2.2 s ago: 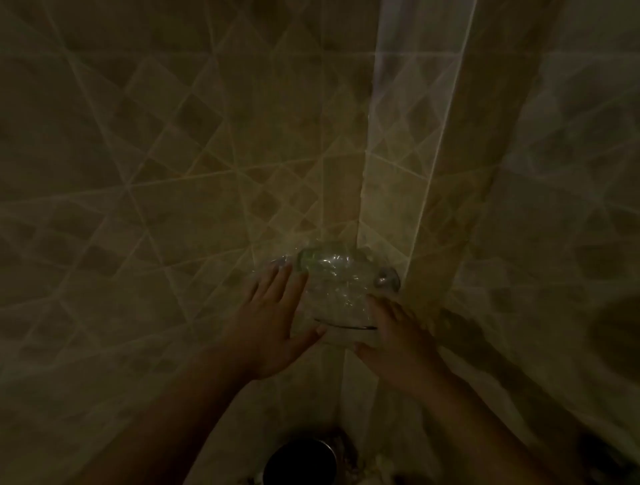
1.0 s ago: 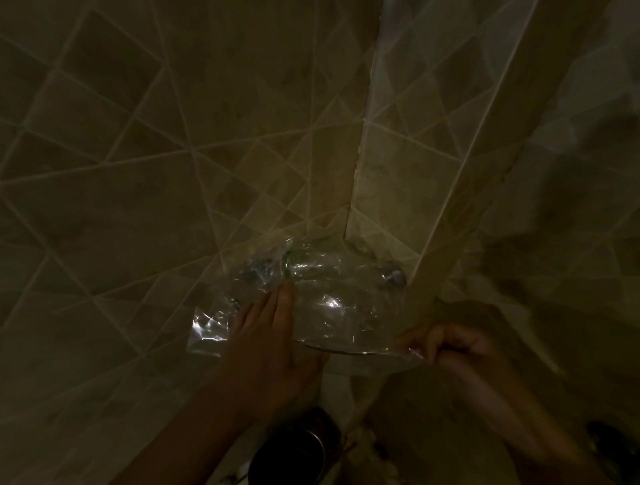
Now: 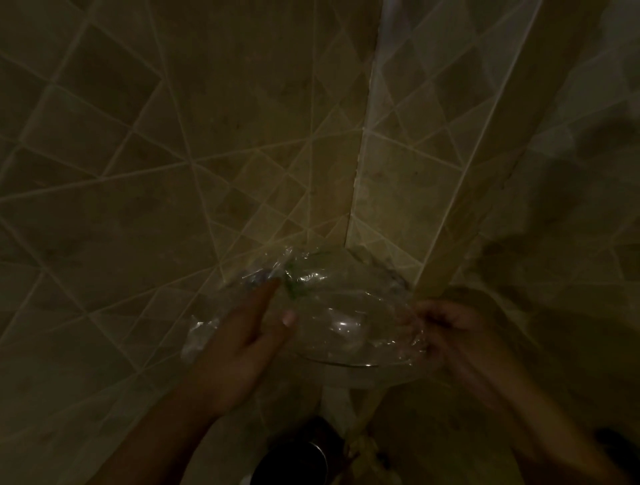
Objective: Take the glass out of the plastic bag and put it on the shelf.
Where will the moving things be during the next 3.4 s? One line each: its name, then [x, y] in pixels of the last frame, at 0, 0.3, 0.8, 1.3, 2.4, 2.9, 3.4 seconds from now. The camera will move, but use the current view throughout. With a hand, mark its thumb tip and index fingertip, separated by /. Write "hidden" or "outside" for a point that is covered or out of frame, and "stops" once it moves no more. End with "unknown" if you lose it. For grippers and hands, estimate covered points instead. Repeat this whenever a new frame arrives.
clear plastic bag: [312, 316] [301, 314] [298, 315] [330, 318] [314, 330] [305, 330] [293, 333]
green glass: [313, 277] [313, 277] [313, 277] [313, 277] [313, 277] [361, 323] [361, 228]
clear glass: [342, 322] [342, 322] [358, 318] [414, 234] [363, 247] stops
left hand: [298, 318]/[293, 271] [314, 335]/[307, 296] [316, 337]/[319, 315] [345, 295]/[340, 255] [326, 313]/[303, 249] [342, 339]/[342, 292] [338, 344]/[337, 318]
right hand: [405, 329]/[400, 320] [369, 326]/[360, 324] [365, 324]/[367, 325] [408, 258]/[418, 260] [415, 286]/[408, 273] [392, 328]/[387, 326] [367, 256]/[377, 256]

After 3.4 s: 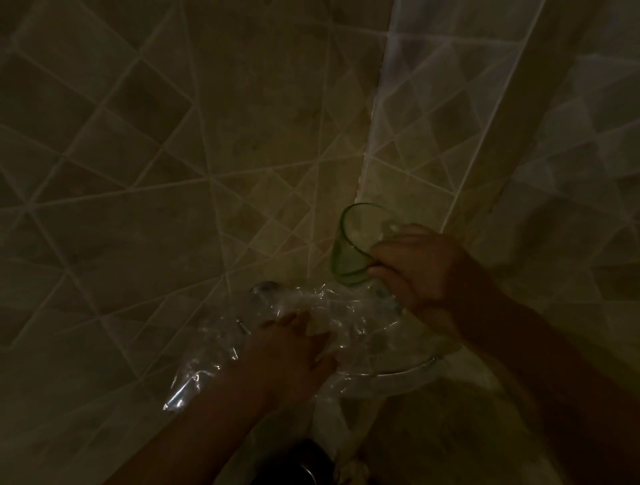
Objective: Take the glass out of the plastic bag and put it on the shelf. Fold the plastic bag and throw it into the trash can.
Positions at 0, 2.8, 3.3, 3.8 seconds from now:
clear plastic bag: [295, 342] [390, 383] [384, 357] [383, 354]
green glass: [364, 243] [337, 268] [339, 263] [338, 260]
left hand: [339, 353]/[337, 330] [349, 349]/[353, 305] [332, 324]/[340, 284] [328, 301]/[339, 277]
right hand: [369, 268]/[378, 269] [407, 349]/[437, 365] [375, 279]/[372, 265] [389, 287]/[378, 276]

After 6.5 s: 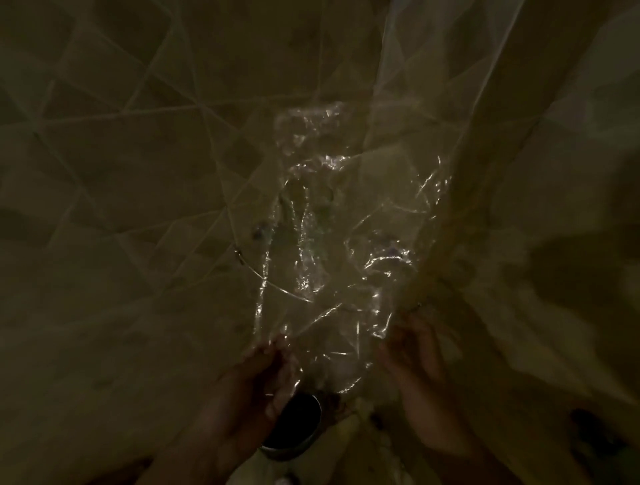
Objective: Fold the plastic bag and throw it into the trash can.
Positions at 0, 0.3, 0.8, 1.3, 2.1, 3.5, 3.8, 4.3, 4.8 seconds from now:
clear plastic bag: [345, 255] [353, 302] [339, 376] [340, 372] [345, 369] [365, 391] [370, 405] [379, 393] [385, 401]
left hand: [280, 354]/[290, 340] [298, 392]/[312, 381] [282, 440]/[293, 411] [283, 335]/[294, 347] [277, 358]/[282, 365] [280, 360]/[291, 369] [283, 351]/[301, 381] [288, 348]/[301, 350] [292, 351]/[309, 352]
right hand: [377, 353]/[390, 310] [407, 378]/[384, 346] [429, 433]/[411, 385] [428, 429]/[404, 421] [420, 373]/[412, 364] [458, 372]/[449, 377] [433, 381]/[428, 380] [464, 372]/[454, 378] [463, 380]/[454, 379]

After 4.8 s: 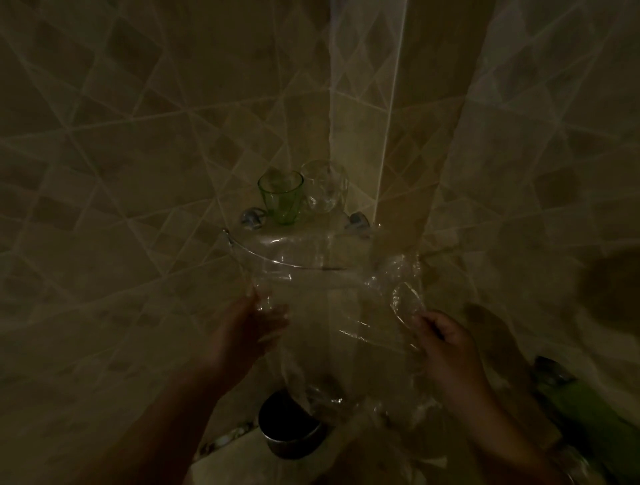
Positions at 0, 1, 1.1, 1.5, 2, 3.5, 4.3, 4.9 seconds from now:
clear plastic bag: [342, 335] [354, 363] [357, 368] [344, 346] [327, 306] [362, 366] [326, 384] [286, 418]
left hand: [262, 294]/[280, 300] [249, 321]/[239, 281] [249, 321]/[243, 286] [240, 329]/[244, 300] [287, 241]/[290, 241] [284, 323]/[301, 324] [312, 386]/[310, 373] [273, 459]/[272, 448]
right hand: [410, 316]/[403, 317] [442, 344]/[438, 294] [441, 339]/[438, 301] [433, 332]/[435, 303] [409, 330]/[407, 266] [408, 317]/[402, 329] [367, 382]/[365, 380] [310, 434]/[306, 424]

